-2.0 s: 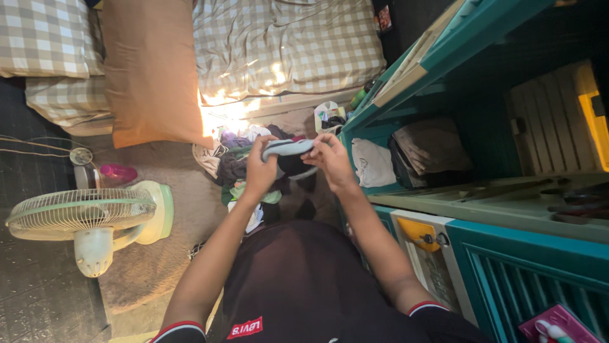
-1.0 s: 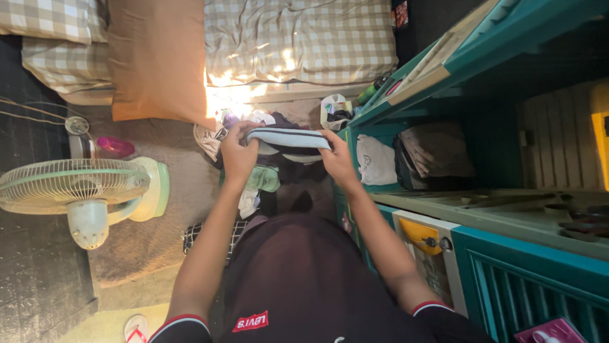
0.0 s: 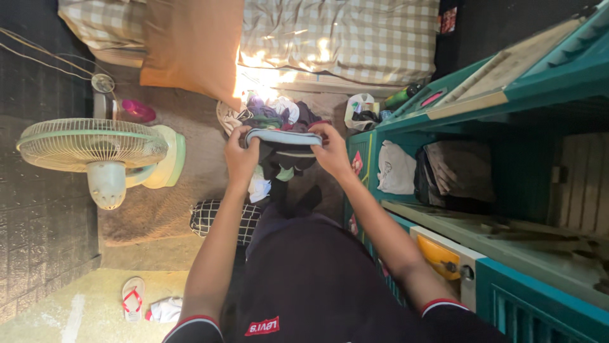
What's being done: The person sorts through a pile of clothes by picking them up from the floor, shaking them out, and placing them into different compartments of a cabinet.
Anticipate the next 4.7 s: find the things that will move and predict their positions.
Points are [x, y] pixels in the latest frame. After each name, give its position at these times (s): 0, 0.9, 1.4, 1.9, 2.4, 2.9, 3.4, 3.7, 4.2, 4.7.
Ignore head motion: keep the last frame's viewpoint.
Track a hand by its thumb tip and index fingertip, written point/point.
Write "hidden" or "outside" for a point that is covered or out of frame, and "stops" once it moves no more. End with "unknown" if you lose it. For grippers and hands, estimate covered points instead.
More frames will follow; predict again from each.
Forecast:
white underwear: [397, 169] [397, 169] [397, 169] [397, 169] [402, 166] [384, 174] [380, 147] [349, 141] [328, 133] [329, 156]
left hand: [254, 138]/[251, 130] [278, 132]/[287, 114] [407, 143]/[420, 130] [409, 162]/[407, 158] [394, 157]/[395, 157] [394, 169]/[396, 161] [393, 134]/[366, 120] [361, 128]/[346, 129] [315, 120]/[320, 116] [330, 148]/[328, 147]
right hand: [313, 140]/[312, 131] [342, 155]/[339, 152] [389, 181]/[388, 178] [400, 178]/[402, 178] [414, 173]/[413, 178] [416, 178]/[424, 177] [446, 170]/[448, 152] [412, 155]/[420, 141] [380, 149]/[375, 145] [383, 154]/[384, 138]

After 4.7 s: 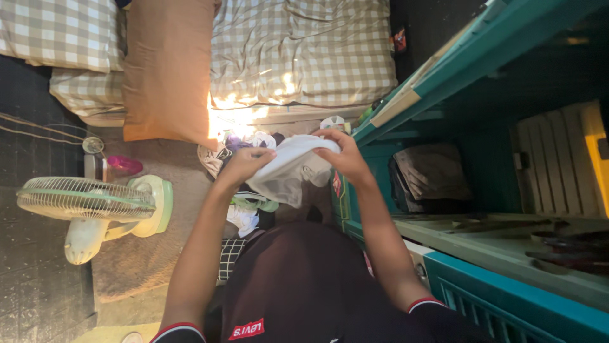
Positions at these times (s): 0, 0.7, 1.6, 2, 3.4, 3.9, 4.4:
white underwear: [290, 167] [299, 154] [286, 159] [293, 159] [298, 170] stops
left hand: [273, 154]/[275, 155] [260, 146]/[257, 139] [252, 157]/[249, 146] [257, 154]/[251, 152] [263, 156]/[270, 157] [273, 156]/[275, 159] [278, 161]/[277, 156]
right hand: [315, 151]/[313, 138] [329, 146]/[332, 130] [329, 149]/[321, 142] [327, 158]/[326, 142] [321, 163]/[323, 164] [324, 159]/[323, 161] [325, 156]/[324, 159]

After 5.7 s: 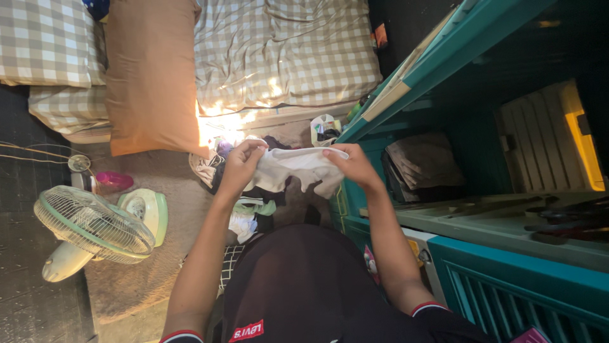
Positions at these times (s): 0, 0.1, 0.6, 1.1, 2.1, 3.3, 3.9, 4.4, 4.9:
white underwear: [297, 168] [297, 165] [312, 151] [282, 174] [289, 161] [292, 176] [289, 168] [310, 180] [307, 174]
left hand: [262, 152]/[268, 150] [263, 152]/[264, 146] [309, 187]/[298, 155] [286, 154]/[294, 154] [266, 150]/[266, 139] [259, 143]/[256, 137] [259, 147]/[254, 143] [296, 167]/[295, 164] [291, 164]/[292, 164]
right hand: [326, 153]/[322, 157] [330, 148]/[324, 152] [314, 159]/[320, 138] [308, 168]/[303, 147] [323, 151]/[327, 151] [313, 164]/[304, 168] [319, 152]/[305, 154] [324, 149]/[313, 153] [322, 149]/[312, 153]

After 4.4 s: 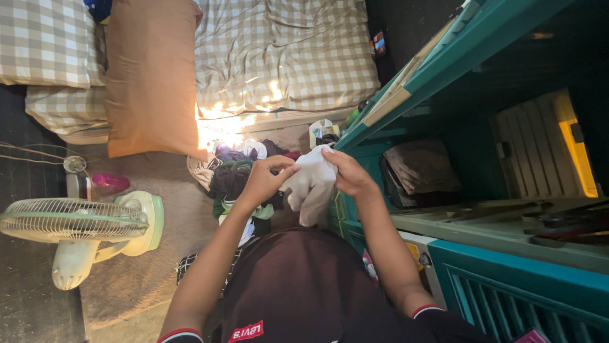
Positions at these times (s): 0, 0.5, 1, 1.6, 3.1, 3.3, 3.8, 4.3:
white underwear: [310, 181] [307, 175] [305, 178] [303, 180] [275, 153] [278, 155] [285, 159] [290, 158]
left hand: [296, 167]/[295, 165] [291, 165]/[292, 165] [287, 161]/[293, 163] [290, 152]/[296, 166] [223, 138]/[223, 132] [217, 136]/[215, 131] [226, 140]/[219, 132] [238, 146]/[233, 139]
right hand: [324, 150]/[313, 154] [322, 150]/[312, 154] [315, 155]/[306, 158] [316, 155]/[307, 156] [328, 147]/[328, 146] [328, 143]/[324, 146] [341, 135]/[326, 138] [339, 138]/[328, 142]

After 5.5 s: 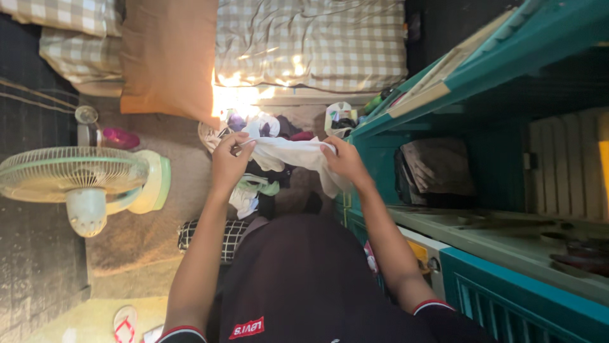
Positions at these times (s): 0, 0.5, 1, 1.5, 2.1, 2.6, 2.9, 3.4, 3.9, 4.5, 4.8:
white underwear: [293, 156] [265, 152] stops
gray underwear: [438, 166] [438, 166] [438, 166] [438, 166] [438, 166] [433, 152] [409, 162] [381, 157] [360, 138] [287, 134] [291, 139]
left hand: [253, 142]/[249, 141] [249, 147]/[246, 140] [331, 146]/[334, 134] [410, 151]/[422, 139] [413, 149]/[417, 141] [400, 146]/[401, 143] [399, 146]/[401, 136] [376, 162]/[378, 166] [329, 170]/[325, 183] [295, 133]/[283, 139] [310, 153]/[301, 138]
right hand: [321, 147]/[323, 145] [299, 166]/[299, 157] [345, 162]/[345, 157] [408, 172]/[410, 170] [426, 163]/[428, 165] [435, 166]/[435, 166] [435, 173]/[439, 161] [423, 151]/[414, 139] [434, 124]/[400, 100] [346, 144]/[360, 113] [306, 158]/[307, 140]

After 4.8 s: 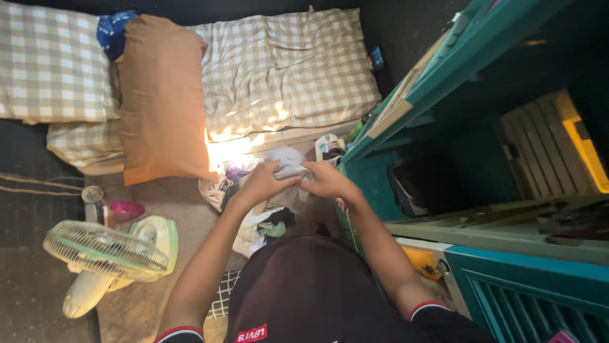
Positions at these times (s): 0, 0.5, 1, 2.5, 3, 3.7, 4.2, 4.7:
gray underwear: [284, 171] [300, 186] [273, 183] [275, 176] [266, 177] [253, 183] [240, 187] [231, 182]
left hand: [299, 179]/[291, 168] [269, 187]/[275, 202] [249, 168]/[257, 164] [224, 184]/[212, 164] [236, 179]/[224, 172] [234, 190]/[221, 194] [237, 196]/[225, 189] [235, 196]/[228, 184]
right hand: [298, 184]/[296, 169] [300, 174]/[298, 169] [298, 198]/[298, 198] [320, 160]/[318, 157] [311, 172]/[317, 168] [285, 191]/[284, 186] [252, 203]/[248, 195] [249, 207]/[246, 190]

